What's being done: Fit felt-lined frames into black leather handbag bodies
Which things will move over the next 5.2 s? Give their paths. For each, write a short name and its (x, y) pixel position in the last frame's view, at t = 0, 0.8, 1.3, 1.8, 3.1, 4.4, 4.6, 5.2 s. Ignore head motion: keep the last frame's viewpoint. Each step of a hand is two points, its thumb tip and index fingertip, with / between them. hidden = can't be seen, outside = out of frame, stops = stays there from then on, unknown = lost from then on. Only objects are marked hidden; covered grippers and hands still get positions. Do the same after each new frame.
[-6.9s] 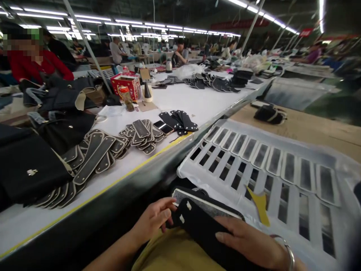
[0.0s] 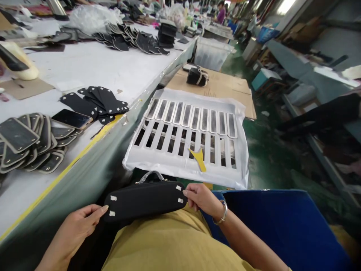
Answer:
black leather base panel with metal studs: (146, 202) (145, 201) (146, 200) (147, 201) (150, 200) (134, 202) stops
left hand: (107, 207)/(103, 215) (106, 206)/(101, 216) (108, 205)/(103, 215) (109, 207)/(104, 214) (108, 205)/(103, 216) (94, 204)/(95, 213) (81, 202)/(93, 207) (98, 219)/(98, 200)
right hand: (184, 192)/(189, 198) (184, 192)/(188, 199) (185, 192)/(188, 198) (185, 194)/(188, 200) (185, 195)/(192, 199) (118, 216)/(114, 191) stops

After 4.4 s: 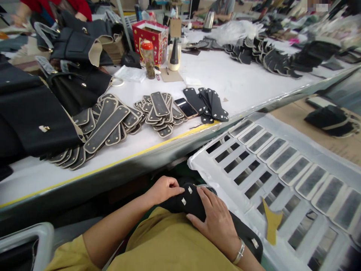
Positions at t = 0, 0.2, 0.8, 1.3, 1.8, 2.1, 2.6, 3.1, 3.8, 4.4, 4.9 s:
left hand: (185, 189)/(178, 194) (177, 179)/(177, 187) (181, 203)/(184, 186) (183, 198)/(185, 184) (185, 194)/(185, 183) (185, 194)/(186, 183) (186, 195)/(187, 185) (184, 197)/(188, 186) (178, 174)/(186, 184) (186, 194)/(189, 185) (188, 193)/(191, 185)
right hand: (192, 213)/(198, 189) (191, 213)/(198, 190) (191, 213)/(198, 189) (192, 213)/(199, 190) (191, 212)/(199, 190) (191, 213)/(199, 192) (191, 213)/(199, 192) (190, 214)/(199, 193) (191, 213)/(192, 192) (191, 214)/(192, 193) (200, 220)/(208, 197)

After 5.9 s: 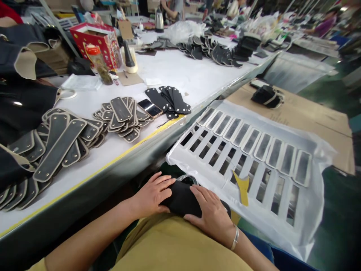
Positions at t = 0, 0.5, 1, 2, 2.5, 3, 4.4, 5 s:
black leather base panel with metal studs: (191, 202) (194, 199) (192, 200) (189, 203) (190, 199) (192, 199) (199, 204) (196, 203)
left hand: (168, 210)/(169, 197) (175, 209)/(182, 187) (175, 210)/(181, 185) (171, 209)/(183, 180) (171, 206)/(185, 176) (173, 205)/(188, 173) (182, 209)/(196, 184) (201, 214)/(211, 199)
right hand: (187, 213)/(189, 188) (191, 211)/(194, 188) (190, 213)/(193, 189) (190, 192)/(192, 192) (192, 188)/(193, 190) (188, 213)/(190, 187) (222, 215)/(226, 195) (233, 217)/(236, 217)

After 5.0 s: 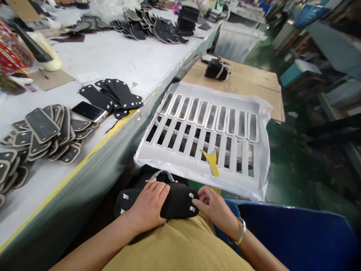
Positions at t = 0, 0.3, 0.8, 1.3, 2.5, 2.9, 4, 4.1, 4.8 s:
left hand: (164, 211)/(171, 192) (166, 211)/(172, 192) (177, 214)/(183, 189) (179, 212)/(185, 190) (183, 216)/(195, 197) (185, 217)/(191, 189) (186, 215)/(191, 190) (186, 216)/(193, 191) (185, 217)/(196, 199)
right hand: (195, 200)/(198, 198) (196, 202)/(200, 203) (193, 198)/(202, 206) (196, 197)/(202, 205) (199, 211)/(204, 215) (212, 200)/(212, 209) (198, 204)/(203, 215) (197, 204)/(204, 215) (201, 209)/(206, 214)

